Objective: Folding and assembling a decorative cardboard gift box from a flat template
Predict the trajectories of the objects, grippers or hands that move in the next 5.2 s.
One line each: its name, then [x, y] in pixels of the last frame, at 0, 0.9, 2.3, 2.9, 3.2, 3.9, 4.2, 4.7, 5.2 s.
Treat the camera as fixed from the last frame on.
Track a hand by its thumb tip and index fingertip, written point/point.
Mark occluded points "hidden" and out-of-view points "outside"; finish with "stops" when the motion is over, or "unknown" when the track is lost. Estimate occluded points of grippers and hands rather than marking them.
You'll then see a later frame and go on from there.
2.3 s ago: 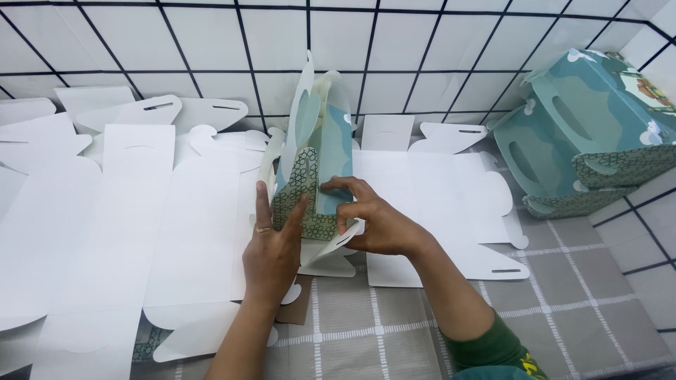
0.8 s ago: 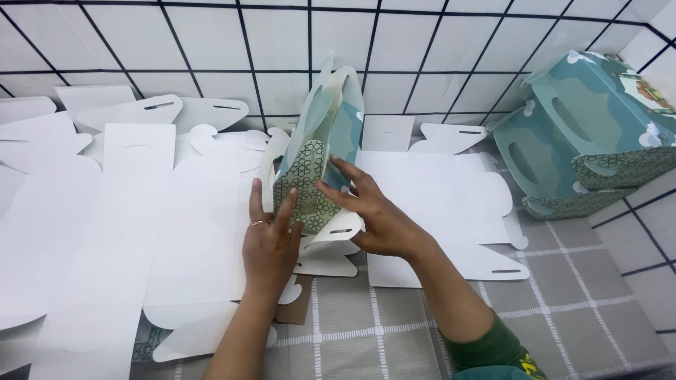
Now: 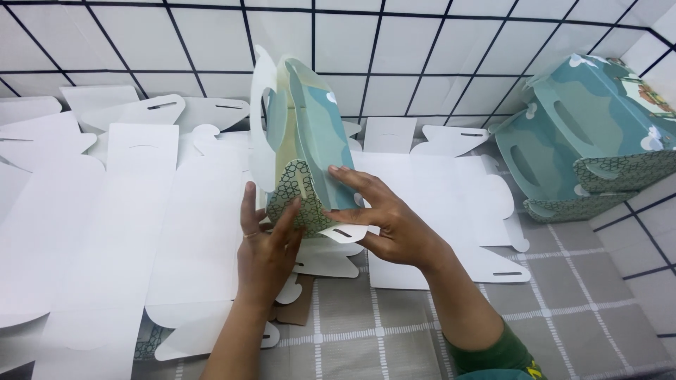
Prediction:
teal patterned cardboard gift box: [304, 158] [278, 160] [267, 182] [269, 185] [267, 182] [266, 183] [272, 186] stops
left hand: [295, 226]/[299, 200] [249, 216]/[254, 214] [262, 236]/[263, 230] [257, 239]/[262, 230] [277, 237]/[285, 231] [297, 249]/[290, 225] [300, 249]/[299, 231] [198, 252]/[213, 240] [172, 261]/[168, 224]
right hand: [337, 234]/[322, 214] [338, 239]/[329, 236] [326, 228]/[315, 224] [327, 226]/[317, 224] [319, 237]/[311, 233] [330, 241]/[303, 235] [343, 247]/[303, 205] [319, 238]/[316, 234] [316, 234]/[314, 227]

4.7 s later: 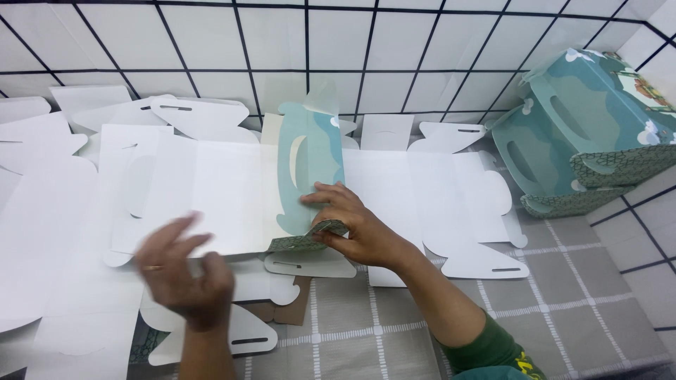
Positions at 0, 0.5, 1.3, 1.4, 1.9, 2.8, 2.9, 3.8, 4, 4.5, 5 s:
teal patterned cardboard gift box: [269, 185] [271, 186] [267, 176] [265, 175] [274, 170] [276, 170] [281, 170] [306, 166] [317, 166] [317, 175] [295, 212]
left hand: [194, 252]/[209, 240] [168, 261]/[163, 225] [234, 243]/[232, 251] [240, 236]/[244, 247] [272, 236]/[292, 232] [268, 240]/[286, 244] [268, 248]/[301, 243] [314, 270]/[331, 263] [301, 246]/[263, 216] [304, 247]/[257, 213] [263, 270]/[193, 181]
right hand: [316, 237]/[313, 233] [313, 233]/[312, 226] [311, 228]/[309, 222] [310, 226]/[309, 224] [309, 227]/[301, 211] [307, 227]/[301, 211] [308, 226]/[301, 213] [314, 226]/[307, 223] [317, 214]/[317, 210] [297, 254]/[289, 234] [407, 150]/[382, 160]

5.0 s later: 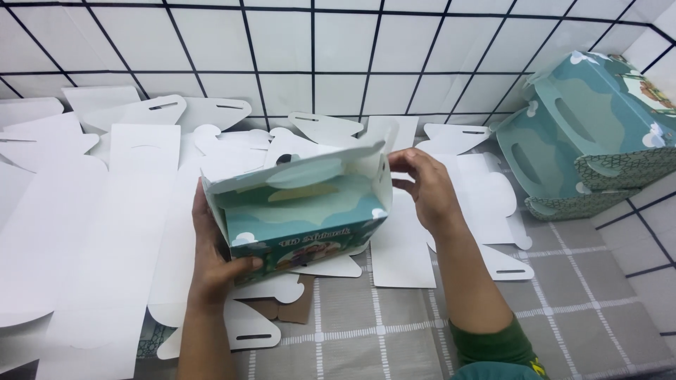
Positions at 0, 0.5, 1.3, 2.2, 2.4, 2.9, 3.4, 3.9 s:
teal patterned cardboard gift box: [299, 211] [315, 227] [283, 195] [279, 204] [279, 204] [343, 175] [319, 160] [318, 170]
left hand: [268, 267]/[200, 179] [264, 280]/[227, 181] [244, 264]/[203, 191] [222, 231]/[166, 191] [233, 226]/[174, 188] [315, 245]/[305, 194] [306, 230]/[271, 191] [295, 229]/[270, 201]
right hand: [410, 151]/[385, 160] [364, 196]/[353, 190] [447, 164]/[458, 117] [376, 262]/[359, 167] [360, 273]/[340, 192] [350, 237]/[385, 138] [330, 224]/[353, 152] [328, 228]/[340, 170]

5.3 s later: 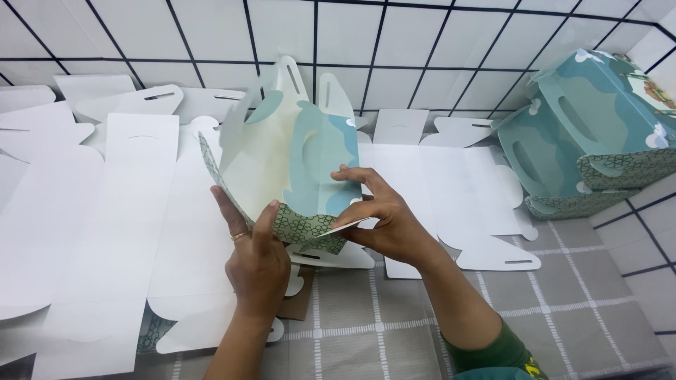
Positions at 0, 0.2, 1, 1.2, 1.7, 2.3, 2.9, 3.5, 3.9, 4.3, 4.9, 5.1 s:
teal patterned cardboard gift box: [294, 169] [295, 172] [315, 169] [318, 168] [314, 168] [313, 163] [316, 163] [313, 168] [311, 169] [315, 168] stops
left hand: [259, 237]/[276, 205] [270, 239]/[274, 224] [252, 232]/[266, 217] [273, 231]/[274, 207] [296, 215]/[290, 225] [285, 217]/[272, 216] [290, 219]/[284, 215] [284, 217]/[274, 218] [269, 232]/[273, 215] [284, 216]/[277, 218] [297, 220]/[280, 216] [295, 217]/[282, 213]
right hand: [333, 232]/[331, 230] [334, 229]/[332, 227] [337, 221]/[337, 215] [339, 219]/[338, 214] [329, 225]/[340, 217] [297, 242]/[283, 230] [313, 239]/[289, 217] [313, 238]/[309, 219] [313, 231]/[326, 211] [312, 232]/[321, 210] [317, 234]/[311, 218] [322, 221]/[317, 211]

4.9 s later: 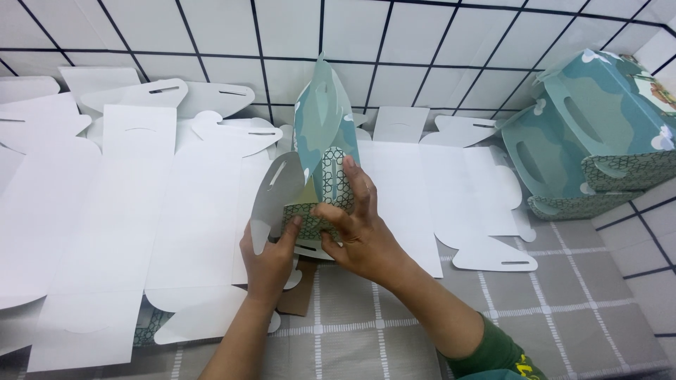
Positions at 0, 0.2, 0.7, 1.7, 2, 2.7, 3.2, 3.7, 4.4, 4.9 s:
teal patterned cardboard gift box: [320, 160] [319, 161] [322, 161] [316, 160] [316, 159] [315, 169] [318, 166] [310, 169] [289, 173] [283, 177]
left hand: [300, 215]/[283, 211] [298, 212]/[285, 208] [298, 214]/[293, 221] [296, 215]/[277, 210] [288, 220]/[267, 208] [264, 215]/[238, 199] [289, 216]/[268, 194] [268, 207]/[246, 198] [260, 208]/[210, 201] [252, 210]/[200, 199]
right hand: [320, 230]/[314, 213] [325, 217]/[320, 206] [330, 208]/[324, 205] [329, 209]/[315, 203] [322, 210]/[303, 201] [320, 244]/[312, 234] [361, 234]/[348, 229] [352, 247]/[304, 211] [314, 282]/[286, 227] [307, 291]/[280, 247]

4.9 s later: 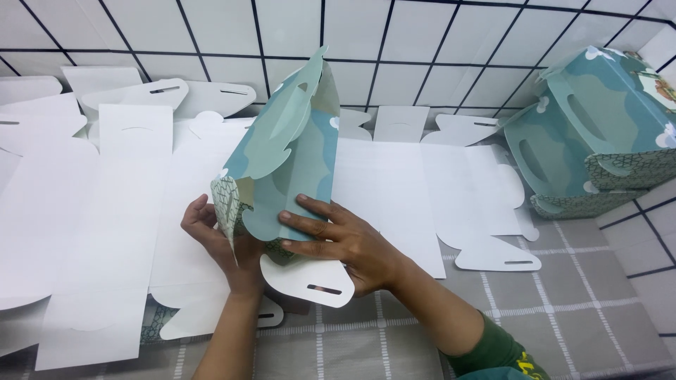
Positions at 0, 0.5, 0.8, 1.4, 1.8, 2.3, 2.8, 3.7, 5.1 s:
teal patterned cardboard gift box: [283, 177] [301, 171] [321, 166] [316, 168] [309, 166] [307, 164] [319, 163] [333, 160] [343, 168]
left hand: [253, 211]/[200, 200] [276, 216]/[241, 191] [285, 220]/[269, 189] [274, 242]/[260, 202] [260, 229]/[292, 200] [265, 222]/[273, 213] [275, 217]/[272, 216] [278, 217]/[273, 219] [285, 207]/[265, 177]
right hand: [307, 292]/[281, 247] [322, 268]/[296, 216] [352, 231]/[310, 207] [331, 261]/[307, 224] [332, 271]/[305, 226] [333, 270]/[306, 223] [327, 268]/[305, 226] [289, 218]/[305, 203] [303, 226]/[298, 217]

